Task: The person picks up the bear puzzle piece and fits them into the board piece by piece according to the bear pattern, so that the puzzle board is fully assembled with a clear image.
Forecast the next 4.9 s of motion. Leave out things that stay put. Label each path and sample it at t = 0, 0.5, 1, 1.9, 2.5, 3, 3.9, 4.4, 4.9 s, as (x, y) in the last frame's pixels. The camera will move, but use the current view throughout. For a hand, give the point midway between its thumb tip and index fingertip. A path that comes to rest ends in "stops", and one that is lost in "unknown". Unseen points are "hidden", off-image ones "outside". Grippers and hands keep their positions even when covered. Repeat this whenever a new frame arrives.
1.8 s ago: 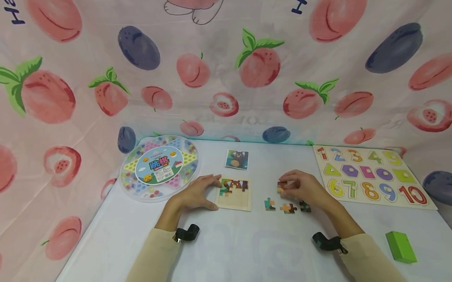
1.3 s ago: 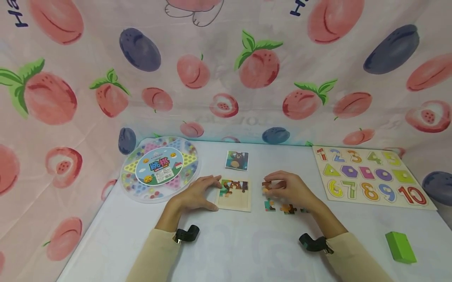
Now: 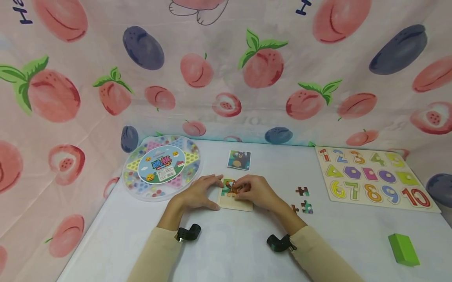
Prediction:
right hand: (235, 192) (234, 192) (235, 192) (237, 192) (243, 187) (272, 176) (302, 184) (303, 188) (302, 190)

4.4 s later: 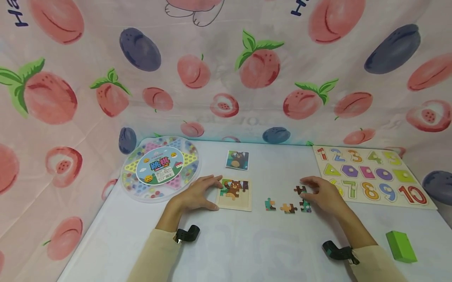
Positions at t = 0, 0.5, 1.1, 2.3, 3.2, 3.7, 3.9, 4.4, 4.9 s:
dark brown edge puzzle piece: (301, 190) (300, 190) (301, 190) (296, 183) (266, 181) (248, 188) (245, 188) (244, 192) (244, 193)
right hand: (301, 188) (300, 190) (300, 190) (297, 184) (267, 182) (251, 191) (247, 192) (244, 194) (242, 194)

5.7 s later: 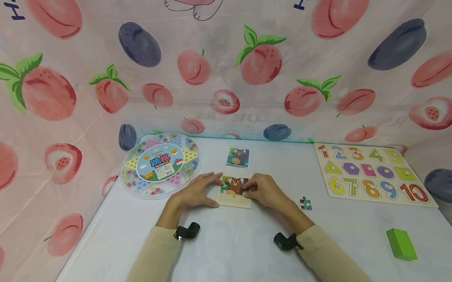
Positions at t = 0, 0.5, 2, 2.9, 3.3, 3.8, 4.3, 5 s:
right hand: (244, 192) (245, 192) (242, 190) (243, 190) (244, 190) (243, 190) (266, 184) (272, 200)

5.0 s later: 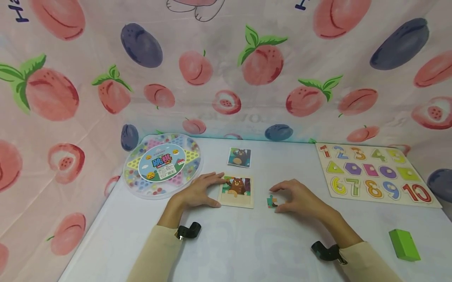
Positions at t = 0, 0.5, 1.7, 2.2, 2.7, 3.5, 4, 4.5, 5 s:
teal corner puzzle piece: (272, 202) (272, 202) (270, 198) (262, 189) (246, 191) (232, 192) (228, 196) stops
right hand: (274, 200) (273, 203) (270, 199) (263, 192) (247, 193) (233, 194) (229, 197) stops

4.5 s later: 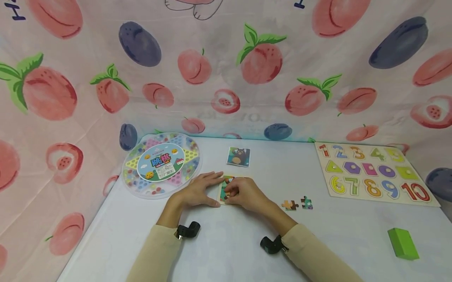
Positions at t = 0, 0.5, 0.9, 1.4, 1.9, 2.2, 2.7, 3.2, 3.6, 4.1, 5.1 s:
right hand: (226, 197) (226, 197) (226, 195) (226, 195) (227, 194) (226, 194) (226, 196) (228, 197) (228, 196) (230, 196) (289, 204)

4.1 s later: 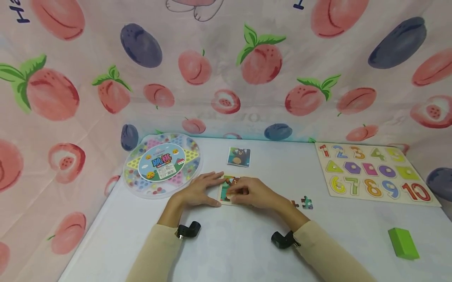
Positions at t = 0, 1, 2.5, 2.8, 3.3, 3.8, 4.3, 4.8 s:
orange and brown bear belly puzzle piece: (295, 204) (295, 204) (272, 196) (265, 196) (247, 195) (236, 195) stops
right hand: (231, 195) (289, 203) (272, 197) (265, 198) (247, 196) (236, 197) stops

